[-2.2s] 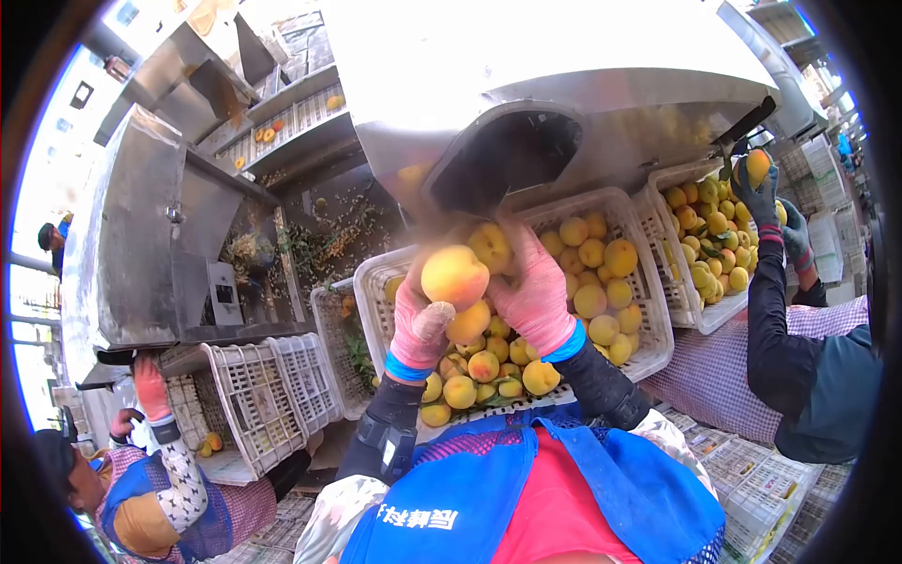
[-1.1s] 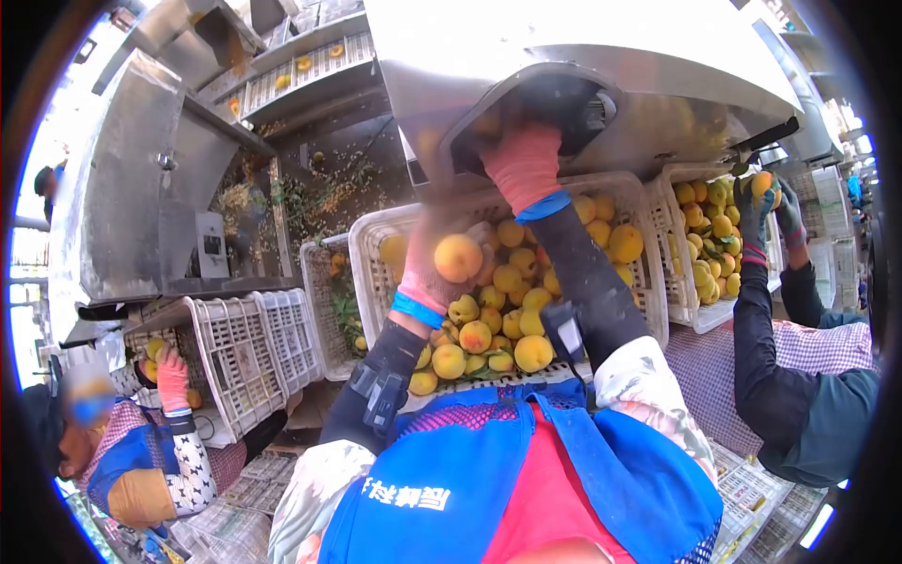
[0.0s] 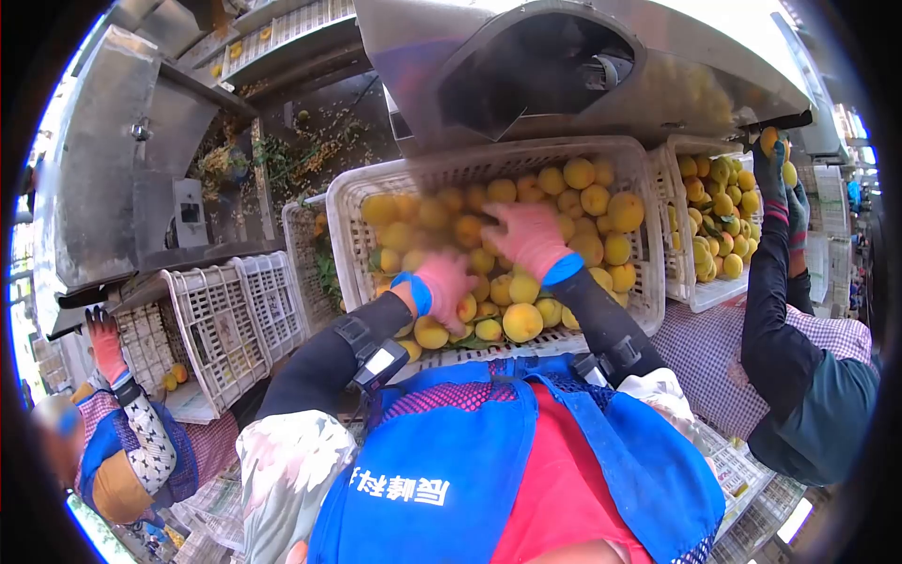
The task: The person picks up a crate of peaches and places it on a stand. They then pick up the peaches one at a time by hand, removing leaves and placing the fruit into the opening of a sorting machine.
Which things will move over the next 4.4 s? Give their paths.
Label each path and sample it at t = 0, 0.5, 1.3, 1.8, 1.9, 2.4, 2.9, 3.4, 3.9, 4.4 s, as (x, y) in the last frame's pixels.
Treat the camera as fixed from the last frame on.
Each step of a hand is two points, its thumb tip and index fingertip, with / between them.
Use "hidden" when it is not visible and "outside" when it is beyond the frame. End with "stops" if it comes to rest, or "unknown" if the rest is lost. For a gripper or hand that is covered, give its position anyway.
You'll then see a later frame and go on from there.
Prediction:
yellow peach: hidden (503, 213) (491, 107) hidden hidden hidden hidden hidden hidden hidden
leafy yellow peach: hidden (450, 222) (433, 199) (456, 185) (493, 156) (469, 90) (483, 83) (492, 117) hidden hidden
yellow peach: hidden (479, 249) (469, 229) (452, 238) (451, 223) (431, 182) (450, 217) (442, 232) (444, 201) (490, 133)
left hand: (456, 330)/(468, 282) (431, 214)/(478, 208) (390, 202)/(433, 178) (394, 152)/(456, 157) (401, 157)/(461, 158) (417, 183)/(440, 164) (434, 182)/(461, 183) (429, 197)/(450, 198) (455, 216)/(455, 188) (466, 243)/(464, 223)
right hand: (490, 225)/(490, 196) (523, 210)/(500, 186) (479, 126)/(508, 73) (447, 225)/(480, 135) (468, 187)/(511, 111) (463, 170)/(494, 103) (486, 120)/(515, 103) (471, 139)/(512, 80) (465, 79)/(501, 38) (460, 156)/(509, 90)

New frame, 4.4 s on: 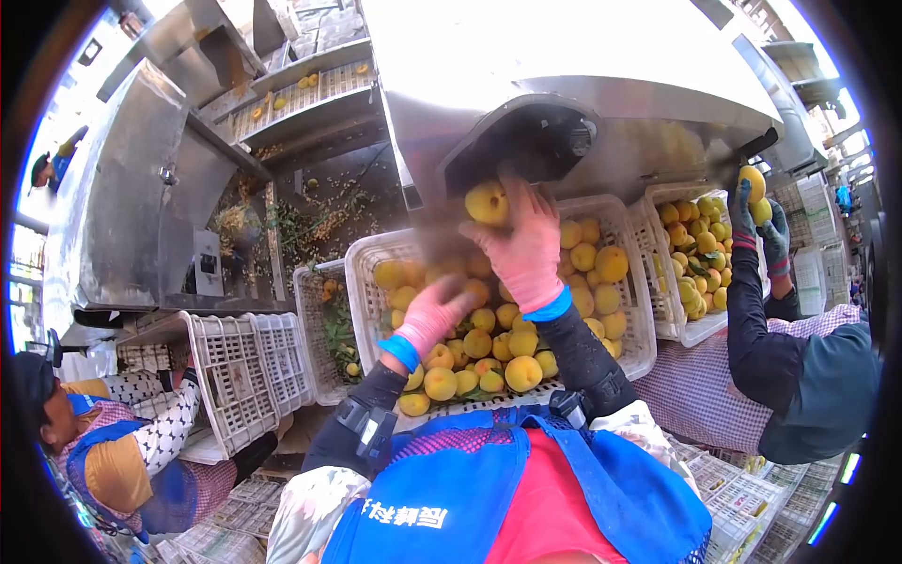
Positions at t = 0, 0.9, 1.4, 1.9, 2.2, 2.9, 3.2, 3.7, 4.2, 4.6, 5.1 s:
large yellow peach: (523, 374) (518, 373) (497, 281) (485, 268) (496, 201) hidden hidden hidden hidden hidden hidden
leafy yellow peach: (440, 384) (448, 322) (455, 272) (423, 262) (430, 253) (453, 268) (490, 194) hidden hidden hidden hidden
leafy red-orange peach: hidden hidden (453, 325) (443, 308) (447, 300) (440, 320) (451, 305) (440, 277) (479, 185) hidden hidden
left hand: (471, 299)/(468, 283) (459, 389)/(458, 381) (419, 296)/(458, 279) (430, 307)/(433, 273) (402, 277)/(435, 260) (405, 250)/(460, 253) (426, 240)/(478, 267) (421, 231)/(463, 237) (491, 326)/(485, 299) (488, 371)/(498, 338) (497, 351)/(493, 323)
right hand: (464, 223)/(501, 166) (531, 380)/(502, 357) (506, 309)/(498, 245) (474, 306)/(508, 216) (478, 230)/(519, 166) (444, 297)/(462, 223) (468, 214)/(508, 159) (463, 232)/(474, 191) (467, 198)/(498, 152) (497, 276)/(494, 243) (500, 287)/(514, 234)

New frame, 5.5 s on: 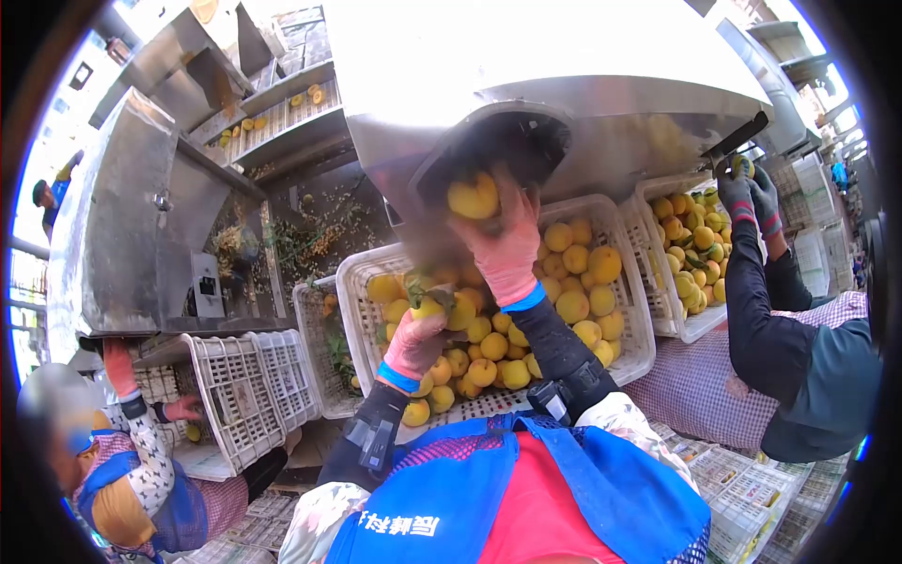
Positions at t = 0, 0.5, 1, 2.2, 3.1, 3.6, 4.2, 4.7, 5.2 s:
greenish-yellow peach: (427, 309) (432, 274) (460, 263) hidden hidden hidden hidden hidden hidden
peach with a leafy twig: hidden (389, 283) (411, 266) (427, 284) (426, 288) hidden hidden hidden hidden
large golden peach: hidden hidden hidden hidden hidden hidden hidden (503, 251) (493, 217)
left hand: (436, 319)/(449, 288) (357, 282)/(409, 251) (387, 254)/(444, 238) (423, 281)/(425, 256) (399, 277)/(418, 240) (439, 359)/(431, 328) (453, 359)/(445, 335) (437, 403)/(440, 380) (428, 393)/(431, 365)
right hand: (452, 218)/(495, 166) (451, 262)/(461, 207) (448, 295)/(464, 220) (419, 312)/(430, 255) (415, 319)/(430, 237) (443, 158)/(467, 133) (465, 309)/(469, 276) (505, 265)/(506, 229) (473, 234)/(511, 191)

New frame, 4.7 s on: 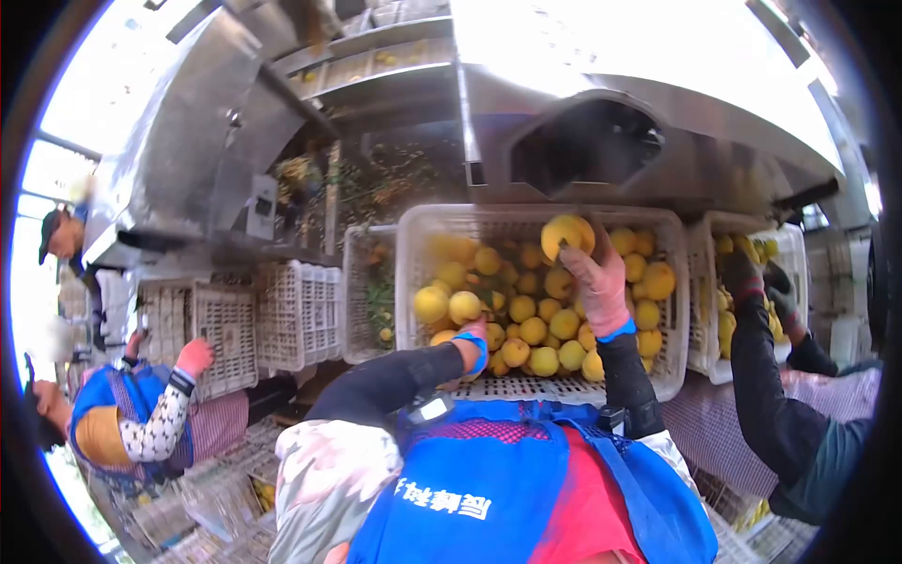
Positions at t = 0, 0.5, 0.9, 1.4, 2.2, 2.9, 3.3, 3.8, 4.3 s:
large golden peach: (567, 237) (564, 198) (569, 190) hidden hidden hidden hidden hidden hidden
orange-yellow peach: hidden hidden (488, 324) (520, 288) hidden hidden hidden hidden hidden
red-blushed peach: hidden hidden hidden hidden hidden (558, 277) (573, 221) hidden hidden
pale yellow peach: hidden hidden hidden hidden hidden (513, 261) (514, 243) (520, 260) (549, 268)
left hand: (456, 376)/(466, 354) (449, 364)/(461, 336) (501, 327)/(501, 310) (510, 255)/(520, 239) (498, 277)/(482, 248) (481, 266)/(519, 245) (489, 249)/(522, 226) (492, 255)/(522, 243) (534, 285)/(543, 238)
right hand: (565, 251)/(575, 215) (540, 210)/(589, 175) (543, 196)/(595, 153) (504, 308)/(541, 240) (541, 292)/(547, 268) (545, 305)/(582, 247) (557, 239)/(603, 196) (512, 295)/(538, 224) (525, 296)/(584, 233)

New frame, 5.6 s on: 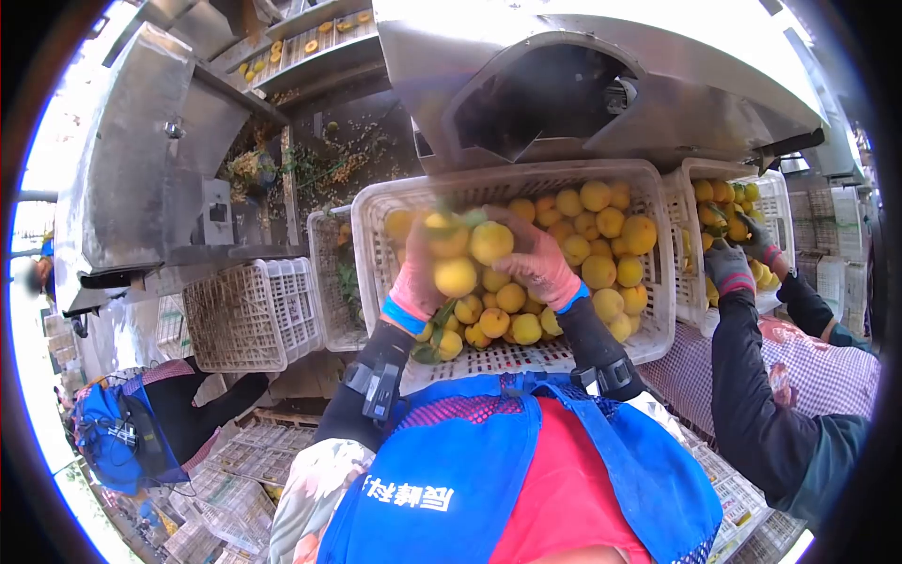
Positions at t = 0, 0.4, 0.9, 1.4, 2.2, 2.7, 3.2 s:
yellow peach: (490, 243) (500, 243) (506, 140) (504, 136) hidden hidden hidden
leafy yellow peach: (445, 234) (447, 236) (437, 218) (440, 207) (479, 196) hidden hidden
pale yellow peach: (455, 275) (459, 289) (453, 266) (455, 252) (453, 262) (461, 208) (476, 192)
left hand: (413, 217)/(462, 215) (401, 223)/(465, 215) (393, 209)/(463, 212) (395, 195)/(462, 200) (414, 171)/(481, 183) (457, 208)/(475, 182) (437, 196)/(480, 192)
right hand: (496, 261)/(488, 211) (479, 272)/(517, 202) (482, 164)/(525, 102) (504, 160)/(513, 110) (456, 232)/(496, 153) (482, 110)/(527, 81) (452, 222)/(499, 151)

